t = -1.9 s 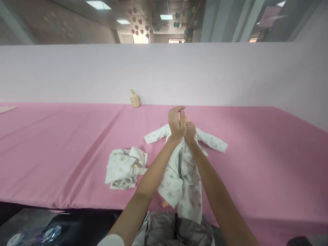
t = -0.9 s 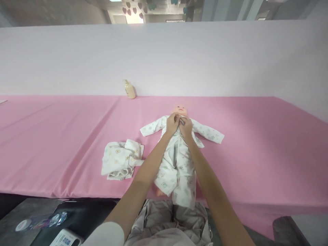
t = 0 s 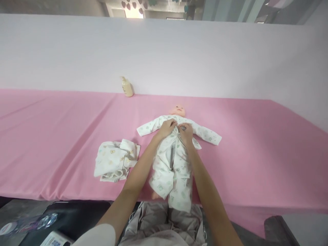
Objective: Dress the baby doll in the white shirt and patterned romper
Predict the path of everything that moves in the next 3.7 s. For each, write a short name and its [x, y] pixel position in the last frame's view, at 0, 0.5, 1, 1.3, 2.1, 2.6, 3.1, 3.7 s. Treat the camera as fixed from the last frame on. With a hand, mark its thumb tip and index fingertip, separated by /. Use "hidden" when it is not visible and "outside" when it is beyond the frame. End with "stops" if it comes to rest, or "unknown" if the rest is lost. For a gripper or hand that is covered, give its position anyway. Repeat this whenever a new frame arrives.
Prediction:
green-patterned baby pants: [173, 168] [173, 168] [173, 168] [173, 168] [173, 168] [173, 168] [172, 174] [171, 180]
green-patterned baby shirt: [178, 128] [179, 128] [180, 128] [180, 128] [179, 129] [196, 131] [197, 136] [197, 136]
left hand: [177, 123]/[178, 126] [180, 124]/[183, 120] [175, 134]/[180, 127] [174, 134]/[178, 128] [173, 127]/[177, 122] [170, 126]/[170, 117] [168, 172]/[168, 146] [167, 201]/[168, 164]
right hand: [179, 125]/[179, 126] [180, 132]/[177, 129] [179, 136]/[178, 136] [178, 135]/[178, 137] [187, 132]/[188, 131] [189, 132]/[192, 125] [177, 166]/[183, 148] [175, 203]/[182, 166]

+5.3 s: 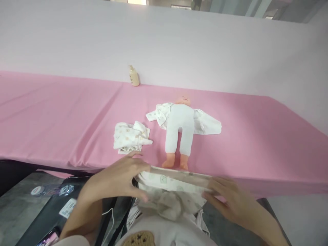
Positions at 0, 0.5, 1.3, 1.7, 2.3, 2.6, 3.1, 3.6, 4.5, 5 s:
baby doll with white body: [181, 120] [181, 120] [181, 120] [181, 120] [181, 120] [181, 120] [181, 120] [182, 121] [188, 119] [168, 102]
green-patterned baby pants: [172, 191] [180, 163] [207, 137] [172, 174] [143, 127] [134, 113] stops
green-patterned baby shirt: [201, 122] [201, 122] [201, 122] [201, 122] [201, 122] [201, 122] [200, 121] [201, 122] [211, 124] [202, 127]
left hand: [147, 201]/[147, 183] [164, 139]/[161, 136] [199, 174]/[202, 153] [168, 152]/[177, 155] unknown
right hand: [205, 196]/[213, 202] [208, 139]/[216, 143] [236, 94]/[246, 88] unknown

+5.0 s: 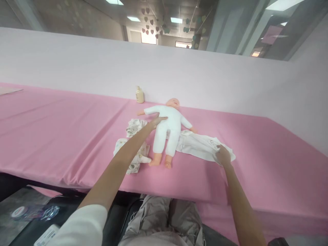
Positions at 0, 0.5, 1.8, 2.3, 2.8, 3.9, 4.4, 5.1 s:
baby doll with white body: [170, 122] [162, 124] [162, 130] stops
green-patterned baby shirt: [202, 146] [217, 160] outside outside [189, 219] [187, 236] [178, 216] outside
left hand: [169, 117]/[168, 118] [162, 120]/[159, 120] outside outside unknown
right hand: [220, 153]/[217, 146] [245, 165]/[256, 167] unknown

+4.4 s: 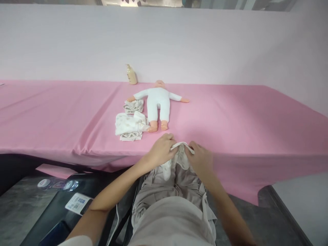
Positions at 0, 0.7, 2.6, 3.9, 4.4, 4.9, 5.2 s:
baby doll with white body: [159, 100] [159, 100] [159, 100] [162, 98] [167, 97] [160, 93] [158, 93]
green-patterned baby shirt: [178, 157] [173, 176] [165, 175] [133, 103] [131, 100] [130, 98] [132, 101]
left hand: [179, 147]/[176, 152] [180, 158]/[180, 154] [152, 172]/[162, 145] [141, 111]/[139, 104] [138, 106]/[136, 101] [140, 109]/[136, 101] [137, 111]/[140, 105]
right hand: [186, 146]/[189, 152] [183, 168]/[190, 156] [175, 167]/[161, 161] [167, 102]/[170, 101] [170, 102]/[174, 100] [163, 97]/[167, 97] [160, 97]/[165, 95]

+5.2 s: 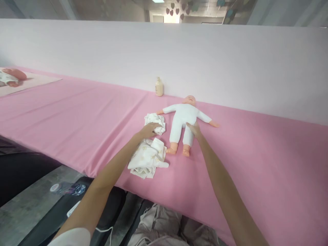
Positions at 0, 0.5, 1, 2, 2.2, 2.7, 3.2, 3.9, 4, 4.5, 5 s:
white shirt with orange print: [147, 155] [147, 155] [144, 156] outside [309, 212] [301, 175] [194, 208] [208, 174] [211, 168] [249, 186] [263, 168]
folded white patterned garment: [143, 172] [143, 172] [142, 171] outside [313, 230] outside stops
left hand: [158, 134]/[161, 126] [148, 154]/[150, 140] [140, 148]/[143, 143] [196, 227]/[207, 237] [201, 243]/outside [206, 178]/[220, 183] [207, 179]/[205, 166] [186, 142]/[188, 138] [184, 139]/[185, 136] [211, 168]/[207, 169] [233, 125]/[224, 132]
right hand: [187, 123]/[191, 120] [169, 134]/[170, 126] [149, 172]/[151, 151] [303, 222]/[310, 214] [294, 218]/[303, 213] [278, 227]/[264, 219] [225, 211]/[217, 192] [236, 184]/[236, 175] [272, 188]/[272, 179] outside outside

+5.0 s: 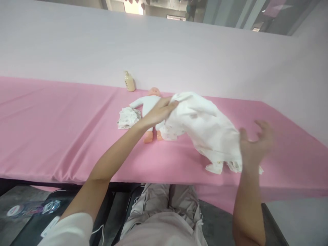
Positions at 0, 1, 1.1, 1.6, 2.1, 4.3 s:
white shirt with orange print: [202, 126] [201, 133] [202, 139] [197, 133] [202, 142] [202, 164]
left hand: [180, 101]/[178, 107] [198, 118]/[199, 109] [198, 124]/[198, 117] [188, 131]/[190, 119] [175, 121]/[176, 124] [168, 130]/[169, 133]
right hand: [242, 130]/[253, 120] [179, 127]/[186, 138] [187, 119]/[195, 133] [229, 97]/[217, 128] [251, 119]/[235, 127] [242, 133]/[243, 134]

